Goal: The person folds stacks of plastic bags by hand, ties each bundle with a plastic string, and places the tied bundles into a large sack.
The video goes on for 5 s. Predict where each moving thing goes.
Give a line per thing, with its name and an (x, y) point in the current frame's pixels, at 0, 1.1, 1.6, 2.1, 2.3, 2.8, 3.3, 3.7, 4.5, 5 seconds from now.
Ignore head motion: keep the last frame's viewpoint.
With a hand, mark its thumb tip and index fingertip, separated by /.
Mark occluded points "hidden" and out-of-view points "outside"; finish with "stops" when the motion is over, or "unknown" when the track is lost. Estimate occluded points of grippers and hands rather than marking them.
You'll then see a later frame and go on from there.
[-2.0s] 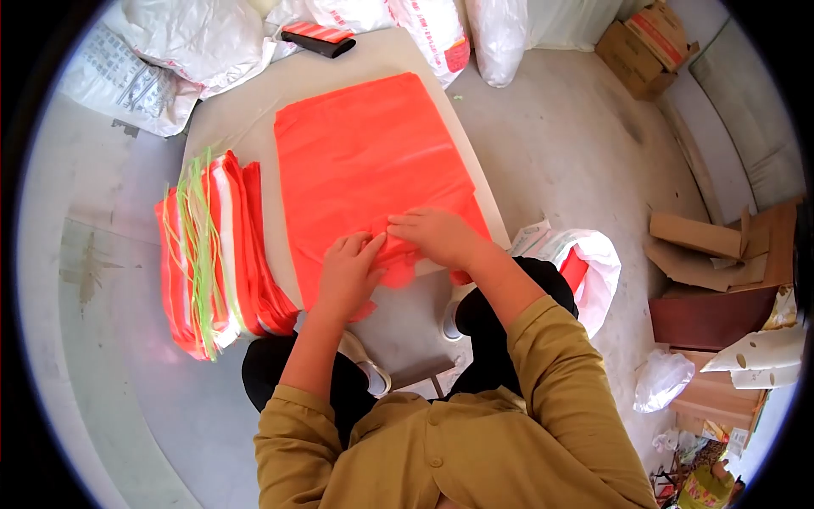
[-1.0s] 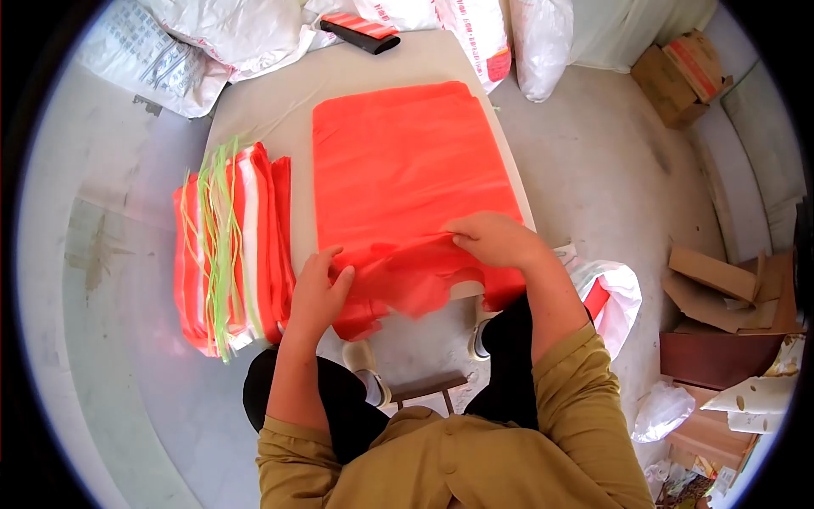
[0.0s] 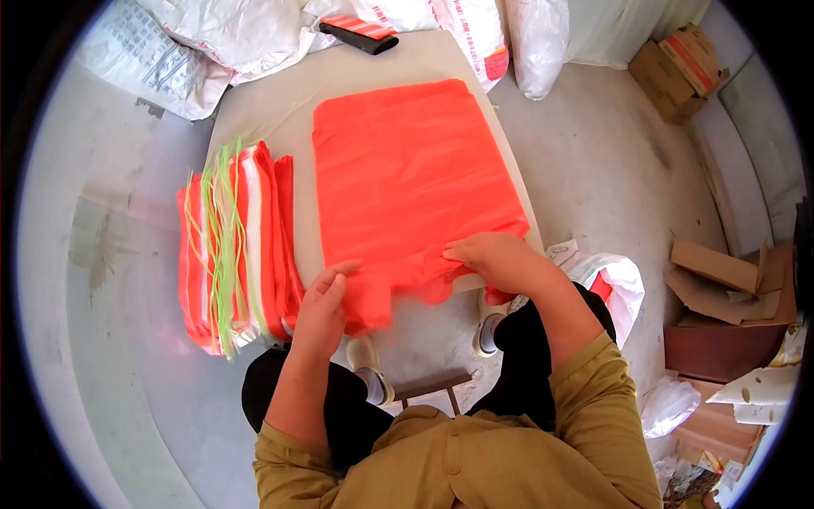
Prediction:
bundle of red plastic bags: (411, 188) (416, 179) (410, 166) stops
left hand: (340, 274)/(357, 260) (409, 287)/(413, 250) (375, 249)/(361, 228) (373, 238)/(360, 227) (376, 243)/(362, 235) (386, 258)/(382, 235) (392, 262)/(398, 234) (394, 259)/(401, 238) (388, 251)/(384, 234) (389, 249)/(388, 230)
right hand: (473, 263)/(454, 255) (466, 253)/(457, 249) (451, 204)/(451, 197) (461, 225)/(451, 199) (452, 221)/(442, 190) (433, 219)/(420, 190) (437, 220)/(422, 205) (433, 246)/(423, 216) (432, 201)/(429, 186) (432, 217)/(420, 194)

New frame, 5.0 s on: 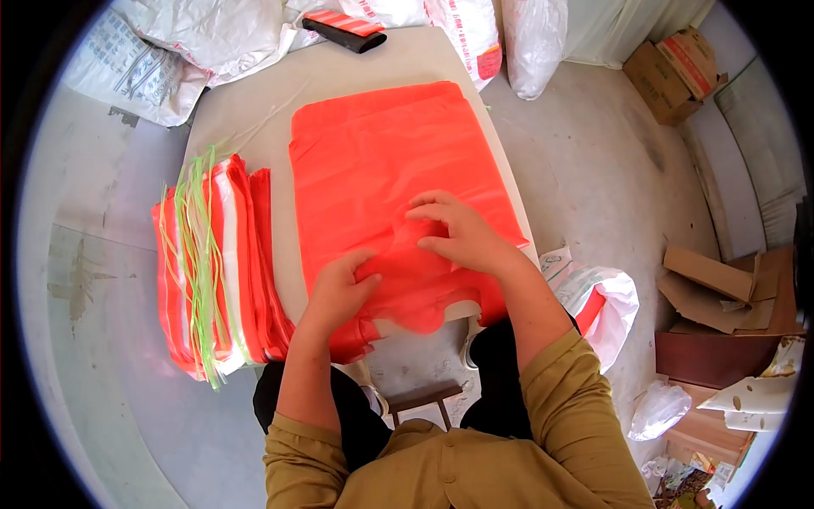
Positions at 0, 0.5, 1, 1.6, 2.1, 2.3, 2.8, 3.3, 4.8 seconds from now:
bundle of red plastic bags: (392, 181) (391, 182) (392, 184) (392, 187) (392, 185) (393, 185) (394, 186) (393, 185) (402, 206)
left hand: (376, 277)/(374, 254) (377, 277)/(376, 256) (378, 280)/(375, 256) (379, 281)/(378, 258) (380, 279)/(379, 258) (385, 284)/(385, 261) (391, 296)/(402, 262) (391, 297)/(397, 263) (338, 295)/(347, 265)
right hand: (423, 244)/(409, 218) (433, 259)/(412, 236) (433, 261)/(415, 246) (437, 268)/(425, 256) (437, 261)/(435, 216) (438, 264)/(434, 215) (445, 272)/(432, 238) (438, 268)/(423, 247) (484, 251)/(461, 238)

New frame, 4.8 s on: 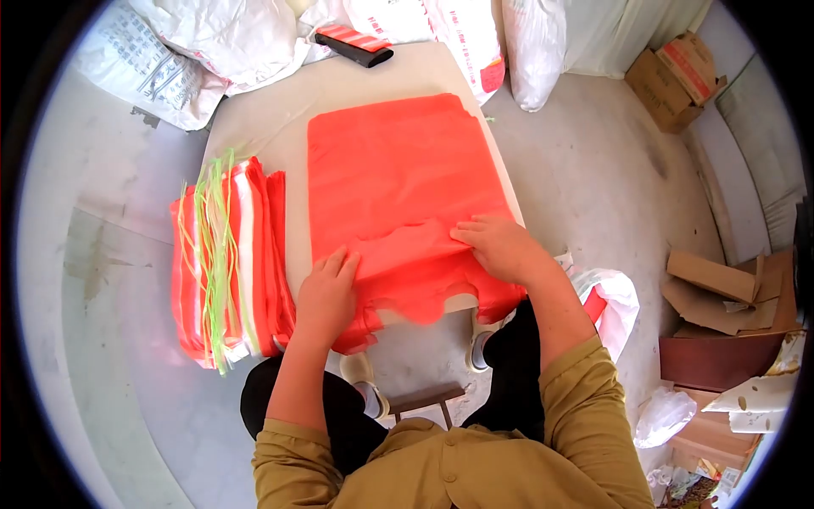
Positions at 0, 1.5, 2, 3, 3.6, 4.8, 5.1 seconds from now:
bundle of red plastic bags: (404, 204) (413, 230) (409, 229) (406, 243) (398, 245) (405, 239) (404, 240)
left hand: (344, 284)/(354, 257) (327, 240)/(317, 223) (321, 255)/(306, 230) (315, 263)/(314, 250) (314, 278)/(322, 258) (319, 252)/(305, 233) (316, 256)/(306, 233)
right hand: (479, 245)/(459, 234) (493, 198)/(500, 185) (496, 202)/(503, 176) (433, 256)/(406, 229) (445, 252)/(419, 233) (482, 205)/(486, 183) (481, 207)/(486, 190)

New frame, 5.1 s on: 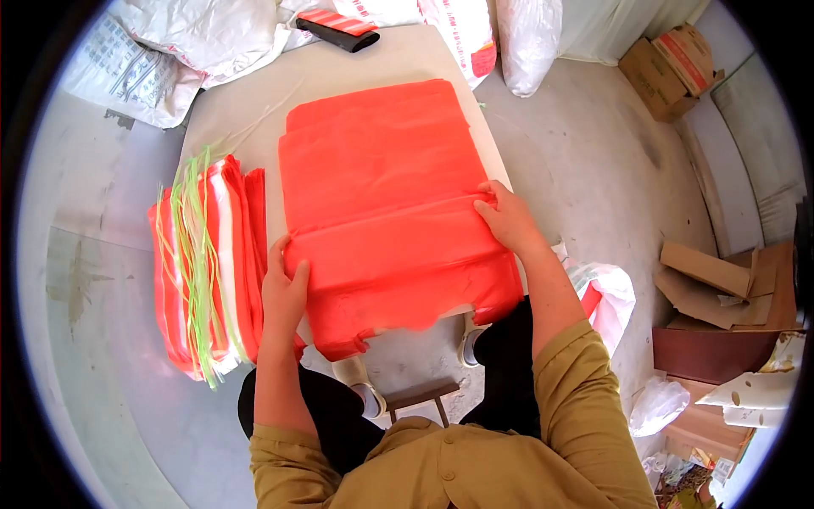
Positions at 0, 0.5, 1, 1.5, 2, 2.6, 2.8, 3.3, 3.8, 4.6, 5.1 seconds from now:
bundle of red plastic bags: (394, 239) (391, 240) (381, 243) (377, 244) (384, 241) (384, 241) (384, 241) (406, 236) (410, 234) (459, 327) (383, 266)
yellow-green plastic string: hidden hidden hidden hidden hidden (326, 293) (367, 235) (431, 202) (436, 203) (445, 238) (440, 230)
left hand: (300, 262)/(288, 237) (295, 262)/(295, 241) (305, 261)/(296, 235) (334, 284)/(324, 248) (239, 298)/(228, 290) (258, 295)/(296, 310) (308, 265)/(319, 265) (382, 269)/(392, 230) (386, 258)/(394, 231) (375, 310)/(390, 294) (368, 276)/(364, 252)
right hand: (477, 203)/(481, 184) (474, 199)/(483, 184) (398, 279)/(381, 237) (414, 253)/(409, 209) (413, 238)/(410, 200) (360, 298)/(345, 282) (419, 231)/(406, 222) (468, 206)/(459, 194) (471, 207)/(462, 196) (494, 219)/(485, 220) (460, 223)/(463, 231)

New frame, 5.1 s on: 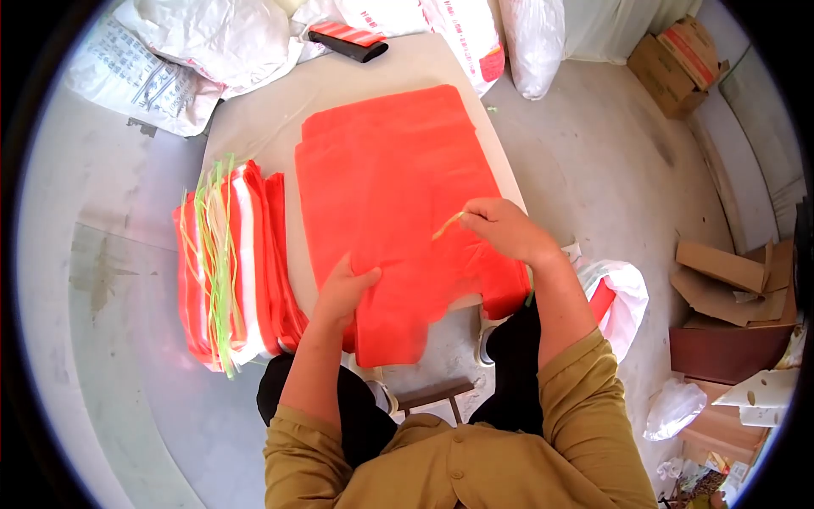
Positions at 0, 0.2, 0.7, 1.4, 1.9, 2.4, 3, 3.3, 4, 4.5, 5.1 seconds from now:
yellow-green plastic string: (446, 225) (442, 236) (337, 274) (333, 268) (350, 266) (354, 273) (346, 274) (334, 262) (339, 262) (340, 253) (343, 263)
left hand: (379, 269)/(376, 248) (375, 262)/(367, 245) (327, 266)/(325, 260) (338, 279)/(335, 257) (345, 269)/(346, 271) (344, 270)/(345, 274) (339, 273)/(331, 278) (331, 276)/(328, 281) (345, 272)/(345, 262) (341, 268)/(343, 268) (341, 275)/(340, 272)
right hand: (464, 217)/(469, 226) (456, 235)/(468, 242) (418, 284)/(418, 280) (346, 284)/(348, 281) (353, 266)/(349, 260) (358, 280)/(361, 278) (343, 279)/(356, 279) (342, 273)/(354, 277) (340, 266)/(346, 266) (348, 270)/(338, 261) (347, 266)/(340, 260)

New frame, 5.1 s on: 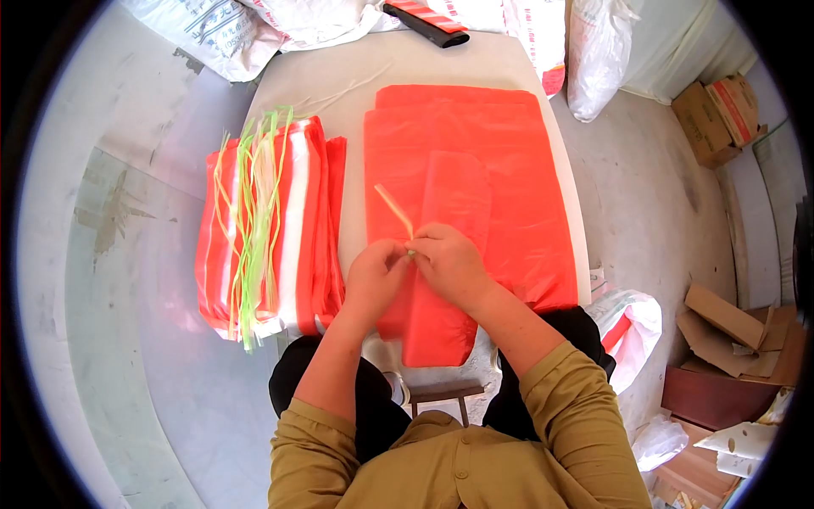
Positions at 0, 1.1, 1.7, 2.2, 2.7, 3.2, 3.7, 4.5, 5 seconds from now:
bundle of red plastic bags: (449, 255) (449, 255) (441, 268) (416, 254) (446, 255) (443, 251) (446, 255) (456, 261) (566, 225)
yellow-green plastic string: (411, 247) (419, 257) (435, 261) (423, 262) (449, 230) (447, 239) (450, 242) (458, 250) (572, 242)
left hand: (406, 259)/(404, 256) (394, 238)/(388, 231) (412, 242)/(413, 229) (362, 229)/(398, 216) (412, 239)/(435, 239) (443, 267)/(435, 245) (444, 273)/(439, 249) (444, 269)/(447, 259) (506, 327)/(509, 301)
right hand: (418, 252)/(411, 244) (432, 276)/(431, 267) (473, 242)/(478, 202) (450, 268)/(437, 241) (487, 238)/(462, 229) (459, 257)/(474, 228) (472, 237)/(460, 236) (470, 247)/(462, 239) (606, 257)/(614, 215)

